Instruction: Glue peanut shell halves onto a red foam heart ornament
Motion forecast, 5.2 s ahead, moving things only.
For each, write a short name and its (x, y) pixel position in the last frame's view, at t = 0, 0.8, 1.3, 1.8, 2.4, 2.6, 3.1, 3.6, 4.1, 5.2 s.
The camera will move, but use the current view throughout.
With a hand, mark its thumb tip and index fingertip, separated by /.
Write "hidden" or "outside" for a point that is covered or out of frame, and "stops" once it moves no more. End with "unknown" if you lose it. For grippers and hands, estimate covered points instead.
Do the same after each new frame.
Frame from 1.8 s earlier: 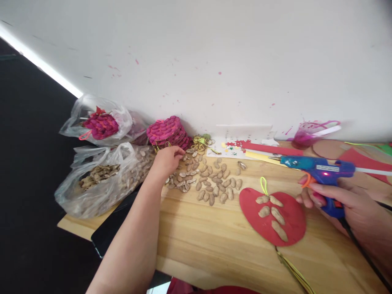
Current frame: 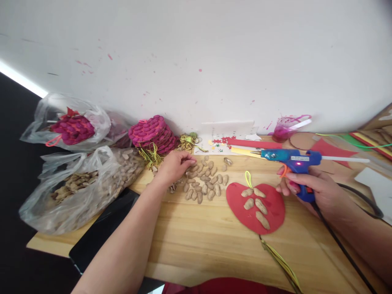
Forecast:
peanut shell half: hidden hidden hidden hidden (182, 155) (186, 151) (188, 202) (176, 213) (189, 213) (189, 213)
left hand: (194, 161)/(195, 163) (195, 162)/(196, 164) (174, 152)/(181, 149) (174, 156)/(177, 154) (181, 155)/(186, 152) (185, 152)/(190, 151) (185, 205)/(191, 202) (169, 213)/(172, 209) (184, 207)/(186, 207) (175, 178)/(177, 173)
right hand: (285, 173)/(296, 187) (285, 172)/(296, 187) (285, 172)/(286, 178) (286, 173)/(295, 186) (286, 173)/(291, 183) (286, 173)/(294, 184) (286, 176)/(289, 178) (288, 176)/(289, 176) (287, 175)/(287, 174) (286, 174)/(285, 174)

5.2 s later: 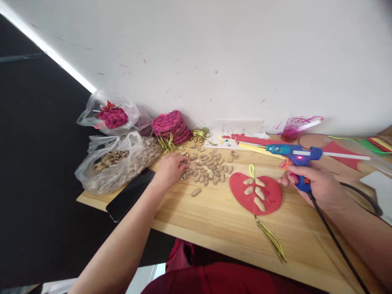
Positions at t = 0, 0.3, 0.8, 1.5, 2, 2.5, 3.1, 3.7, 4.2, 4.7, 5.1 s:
peanut shell half: hidden (185, 157) (191, 190) stops
left hand: (186, 164)/(189, 161) (183, 162)/(187, 158) (184, 186)/(186, 186) (187, 173)/(189, 170) (188, 173)/(193, 171) (184, 182)/(186, 181) (187, 167)/(190, 168) (191, 162)/(196, 161) (177, 165)/(178, 166) (182, 177)/(184, 176) (177, 178)/(186, 176)
right hand: (285, 166)/(286, 167) (287, 166)/(288, 168) (286, 167)/(290, 170) (286, 167)/(291, 172) (286, 166)/(290, 170) (286, 167)/(294, 174) (287, 167)/(290, 170) (286, 166)/(295, 176) (286, 166)/(294, 175) (287, 167)/(289, 169) (287, 166)/(289, 168)

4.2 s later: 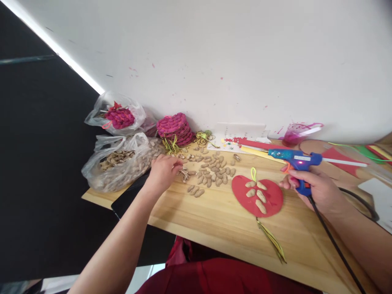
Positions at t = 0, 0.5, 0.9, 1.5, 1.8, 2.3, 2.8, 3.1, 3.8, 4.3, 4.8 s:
left hand: (181, 166)/(182, 167) (186, 178)/(188, 177) (181, 179)/(190, 177) (184, 182)/(192, 179) (175, 179)/(178, 181) (181, 171)/(182, 171) (183, 180)/(184, 181) (181, 181)/(184, 181) (179, 181)/(180, 181) (175, 191)/(178, 183) (180, 187)/(185, 183)
right hand: (287, 171)/(295, 180) (288, 171)/(290, 174) (288, 170)/(289, 173) (288, 171)/(290, 175) (288, 171)/(295, 177) (287, 171)/(295, 179) (285, 172)/(291, 175) (287, 171)/(286, 170) (287, 171)/(288, 172) (286, 171)/(295, 179) (285, 172)/(294, 178)

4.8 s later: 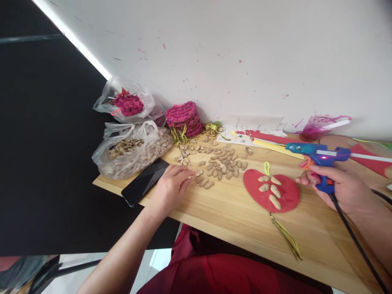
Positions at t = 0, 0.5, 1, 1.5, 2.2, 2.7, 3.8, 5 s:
blue hot glue gun: (323, 156) (323, 156) (322, 156) (323, 156) (322, 156) (321, 156) (322, 156) (315, 153)
peanut shell half: hidden hidden hidden hidden hidden hidden (201, 154) (229, 169)
left hand: (190, 178)/(195, 174) (185, 171)/(186, 171) (185, 158)/(190, 158) (193, 156)/(195, 156) (199, 148)/(203, 146) (197, 153)/(202, 152) (200, 156)/(199, 157) (233, 169)/(226, 170)
right hand: (306, 167)/(315, 174) (307, 166)/(314, 175) (306, 166)/(315, 174) (306, 165)/(317, 178) (308, 165)/(316, 177) (308, 165)/(314, 174) (307, 164)/(310, 168) (297, 163)/(296, 167)

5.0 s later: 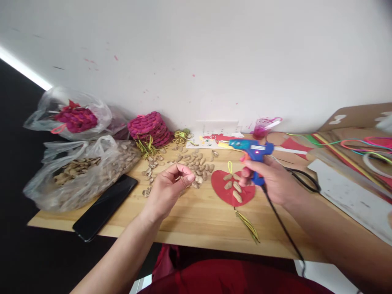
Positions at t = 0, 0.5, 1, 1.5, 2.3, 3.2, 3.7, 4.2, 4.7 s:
blue hot glue gun: (255, 150) (219, 163) (215, 168) (218, 164) (204, 177) (189, 166) (164, 161) (215, 166) (216, 177)
peanut shell half: (192, 176) (202, 184) (197, 194) (173, 182) (186, 201) (167, 213) (136, 201) (170, 201) (202, 201)
left hand: (195, 175)/(190, 177) (203, 184)/(199, 187) (199, 192)/(195, 195) (182, 186)/(180, 187) (188, 206)/(182, 198) (163, 210)/(162, 206) (133, 203)/(135, 194) (169, 205)/(171, 196) (205, 202)/(200, 198)
right hand: (244, 160)/(245, 163) (204, 185)/(205, 178) (196, 196)/(200, 193) (197, 184)/(203, 179) (189, 196)/(191, 193) (183, 187)/(187, 176) (159, 181)/(162, 170) (203, 183)/(207, 179) (201, 200)/(210, 191)

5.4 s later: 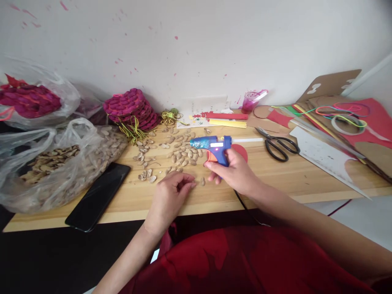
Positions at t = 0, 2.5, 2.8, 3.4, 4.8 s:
blue hot glue gun: (216, 147) (267, 127) (262, 133) stops
peanut shell half: hidden hidden (148, 147) (185, 180) (187, 181)
left hand: (194, 182)/(195, 180) (143, 152)/(147, 150) (150, 149)/(150, 145) (183, 179)/(186, 177) (158, 165)/(161, 164)
right hand: (205, 163)/(211, 159) (255, 136)/(260, 145) (250, 142)/(255, 148) (250, 143)/(256, 146) (252, 142)/(257, 142)

